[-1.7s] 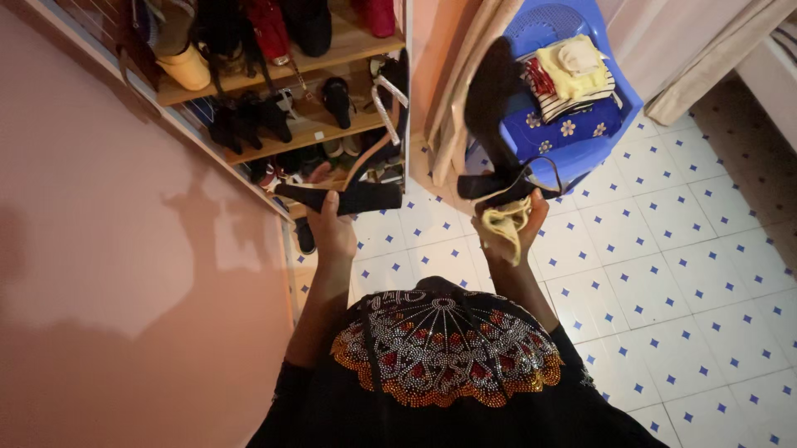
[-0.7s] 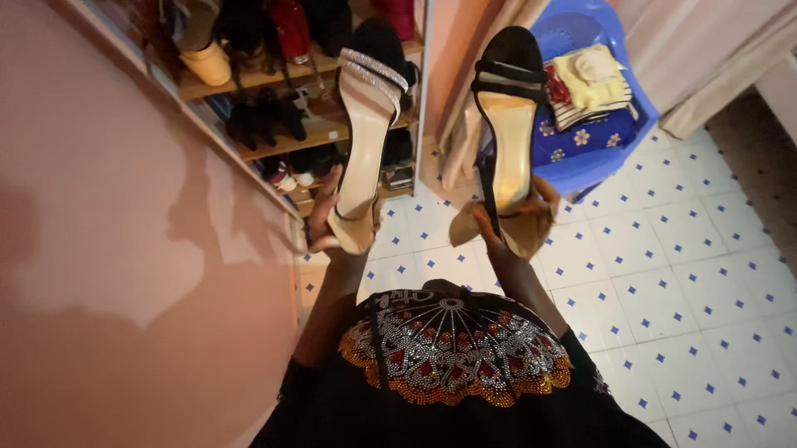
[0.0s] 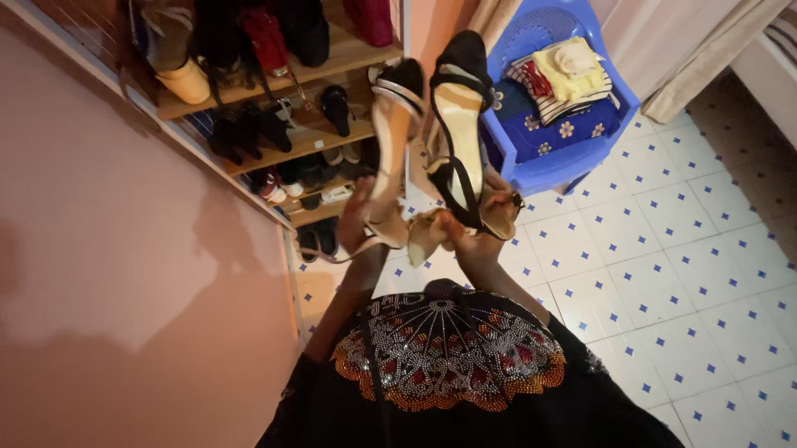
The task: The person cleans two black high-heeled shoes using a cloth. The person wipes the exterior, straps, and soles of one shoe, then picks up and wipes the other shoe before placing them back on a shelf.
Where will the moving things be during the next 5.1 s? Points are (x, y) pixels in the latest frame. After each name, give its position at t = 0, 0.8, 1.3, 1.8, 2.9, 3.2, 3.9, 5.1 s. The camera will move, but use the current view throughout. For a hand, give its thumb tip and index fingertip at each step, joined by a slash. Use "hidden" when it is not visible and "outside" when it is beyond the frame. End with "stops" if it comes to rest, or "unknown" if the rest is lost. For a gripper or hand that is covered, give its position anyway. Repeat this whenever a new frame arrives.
black high heel with rhinestone straps: (391, 156) (436, 135) (381, 182) (329, 145) (326, 135) stops
black high heel with plain straps and cream insole: (463, 137) (378, 159) (452, 134) (407, 176) (385, 170) (383, 193) (408, 283) (378, 351)
pale yellow cleaning cloth: (426, 234) (374, 271) (423, 231) (410, 244) (409, 233) (426, 252) (385, 218) (366, 260)
left hand: (392, 215)/(367, 189) (388, 250)/(400, 229) (382, 194)/(366, 192) (349, 176)/(321, 179) (362, 180)/(383, 179) (382, 201)/(375, 181) (407, 281)/(387, 248) (382, 361)/(351, 321)
right hand: (440, 212)/(486, 179) (367, 244)/(403, 191) (439, 207)/(452, 190) (412, 222)/(423, 200) (402, 221)/(409, 185) (418, 239)/(411, 211) (395, 221)/(375, 196) (351, 277)/(350, 259)

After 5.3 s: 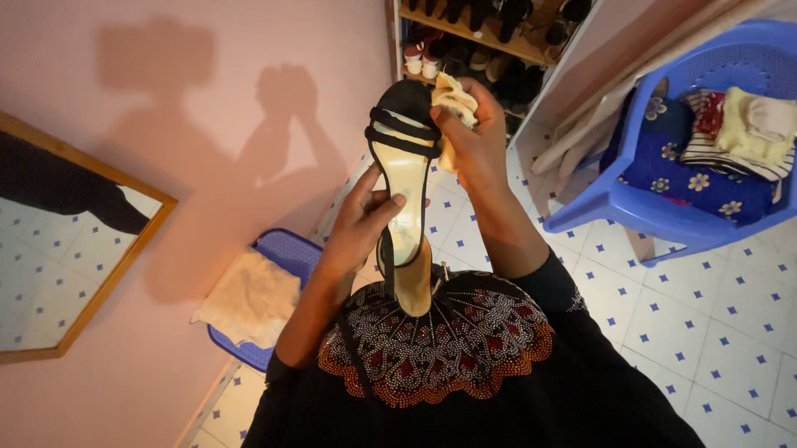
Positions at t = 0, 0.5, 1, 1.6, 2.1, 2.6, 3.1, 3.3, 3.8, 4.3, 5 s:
black high heel with plain straps and cream insole: (405, 193) (407, 195) (407, 196) (413, 196) (412, 198) (412, 199) (411, 197) (418, 211) (419, 178) (383, 159) (374, 148)
pale yellow cleaning cloth: (453, 105) (454, 106) (452, 107) (439, 106) (439, 109) (437, 113) (470, 107) (435, 92) (464, 95) (464, 102) (403, 168)
left hand: (402, 199)/(397, 154) (405, 202)/(392, 156) (404, 204)/(407, 167) (411, 209)/(408, 176) (411, 210)/(409, 176) (410, 211)/(405, 178) (409, 207)/(405, 173) (401, 213)/(403, 189) (340, 191)/(386, 157) (381, 191)/(345, 154) (363, 165)/(347, 142)
right hand: (435, 108)/(441, 92) (437, 111)/(443, 93) (435, 111)/(438, 94) (432, 111)/(440, 97) (427, 113)/(435, 104) (425, 117)/(433, 107) (497, 93)/(485, 75) (467, 115)/(456, 80) (460, 116)/(463, 96) (478, 116)/(465, 107) (391, 199)/(389, 168)

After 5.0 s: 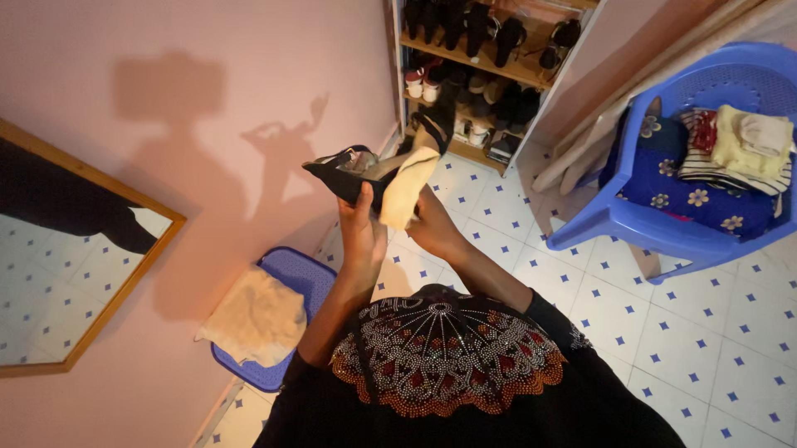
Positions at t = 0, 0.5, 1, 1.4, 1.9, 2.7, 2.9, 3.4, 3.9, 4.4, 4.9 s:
black high heel with plain straps and cream insole: (380, 168) (378, 176) (376, 166) (356, 163) (382, 164) (379, 162) (385, 157) (380, 150) (384, 168) stops
pale yellow cleaning cloth: (407, 187) (405, 194) (451, 181) (471, 175) (408, 195) (420, 209) (408, 218) (408, 227) (405, 237) stops
left hand: (370, 185)/(354, 163) (370, 185)/(362, 165) (363, 190)/(343, 160) (340, 183)/(317, 164) (350, 189)/(346, 158) (332, 183)/(345, 156) (372, 182)/(367, 174) (362, 190)/(383, 186) (361, 199)/(368, 197) stops
right hand: (396, 217)/(394, 187) (410, 214)/(401, 191) (444, 194)/(442, 177) (470, 188)/(470, 177) (411, 217)/(403, 188) (401, 215)/(414, 204) (396, 225)/(401, 200) (400, 228)/(398, 209) (396, 239)/(392, 216) stops

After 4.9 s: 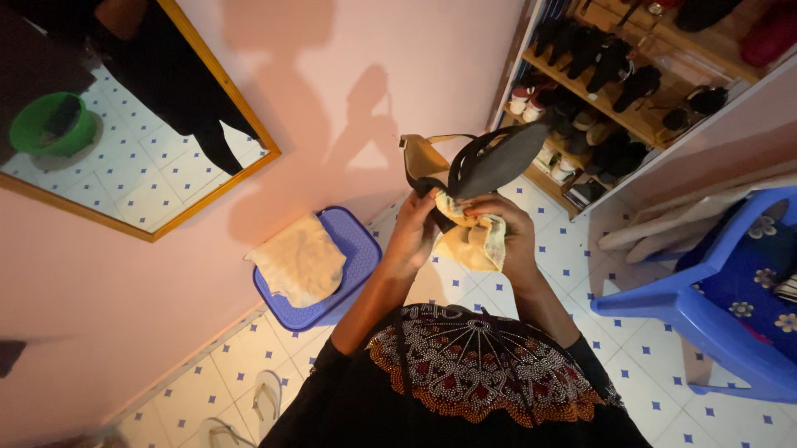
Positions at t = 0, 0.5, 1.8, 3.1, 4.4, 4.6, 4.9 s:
black high heel with plain straps and cream insole: (467, 168) (458, 163) (465, 180) (469, 189) (465, 187) (477, 164) (465, 163)
pale yellow cleaning cloth: (472, 236) (550, 202) (568, 190) (562, 199) (599, 219) (477, 233) (436, 214)
left hand: (433, 190)/(440, 186) (419, 184)/(431, 177) (426, 191)/(433, 182) (443, 196)/(415, 164) (461, 174)/(471, 155) (476, 200)/(488, 185) (474, 208)/(483, 196)
right hand: (458, 238)/(466, 213) (518, 204)/(522, 180) (538, 190)/(546, 159) (558, 190)/(569, 154) (612, 231)/(616, 203) (505, 250)/(482, 221) (430, 230)/(452, 176)

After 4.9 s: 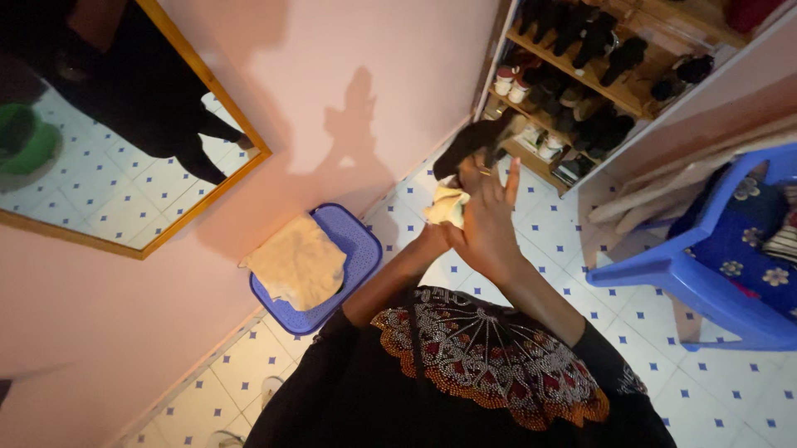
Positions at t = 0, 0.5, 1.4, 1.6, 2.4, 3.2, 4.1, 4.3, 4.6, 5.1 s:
black high heel with plain straps and cream insole: (471, 152) (425, 154) (428, 154) (442, 165) (452, 141) (476, 170) (398, 145) (450, 149) (484, 176) (533, 168)
pale yellow cleaning cloth: (447, 207) (442, 215) (476, 193) (499, 186) (450, 193) (520, 186) (526, 207) (519, 258) (540, 254) (533, 252)
left hand: (483, 198)/(491, 185) (407, 164)/(441, 145) (419, 170)/(429, 156) (420, 166)/(446, 149) (444, 169)/(452, 159) (463, 176)/(463, 187) (402, 155)/(405, 143) (461, 174)/(447, 150) (498, 188)/(500, 150) (501, 173)/(489, 138)
right hand: (442, 223)/(462, 167) (452, 230)/(444, 198) (472, 204)/(479, 173) (515, 175)/(513, 171) (461, 199)/(473, 158) (526, 167)/(551, 128) (555, 181)/(552, 170) (526, 208)/(516, 177) (524, 219)/(512, 203) (539, 214)/(542, 211)

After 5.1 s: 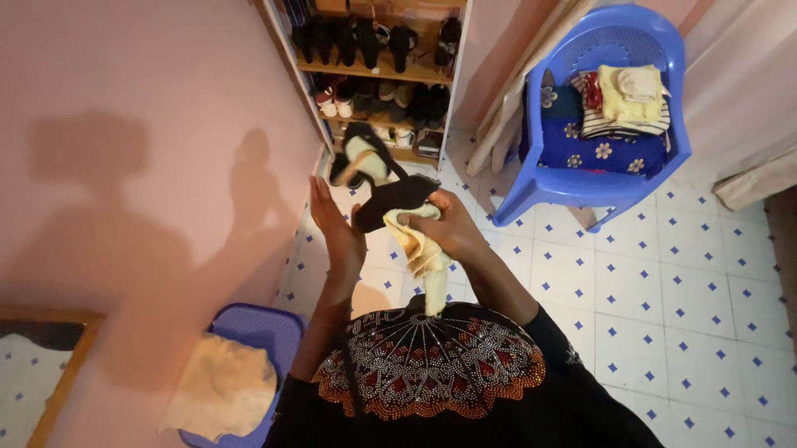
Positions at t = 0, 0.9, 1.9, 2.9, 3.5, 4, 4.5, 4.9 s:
black high heel with plain straps and cream insole: (380, 180) (440, 119) (433, 72) (442, 51) (443, 46) (428, 46) stops
pale yellow cleaning cloth: (421, 249) (483, 187) (441, 142) (440, 112) (437, 83) (459, 87) (460, 79) (451, 97)
black ankle-strap high heel: (448, 41) (448, 41) (448, 41) (448, 41) (448, 41) (472, 40) (472, 34) (452, 28)
left hand: (356, 201)/(327, 180) (424, 153)/(434, 148) (419, 108)/(401, 87) (412, 79)/(413, 54) (418, 69)/(412, 45) (418, 70)/(401, 47) (430, 90)/(412, 68) (409, 106)/(402, 99)
right hand: (404, 217)/(406, 212) (465, 173)/(465, 141) (433, 112)/(447, 110) (436, 84)/(448, 81) (437, 47)/(451, 32) (467, 47)/(475, 45) (472, 45)/(479, 40) (457, 70)/(465, 55)

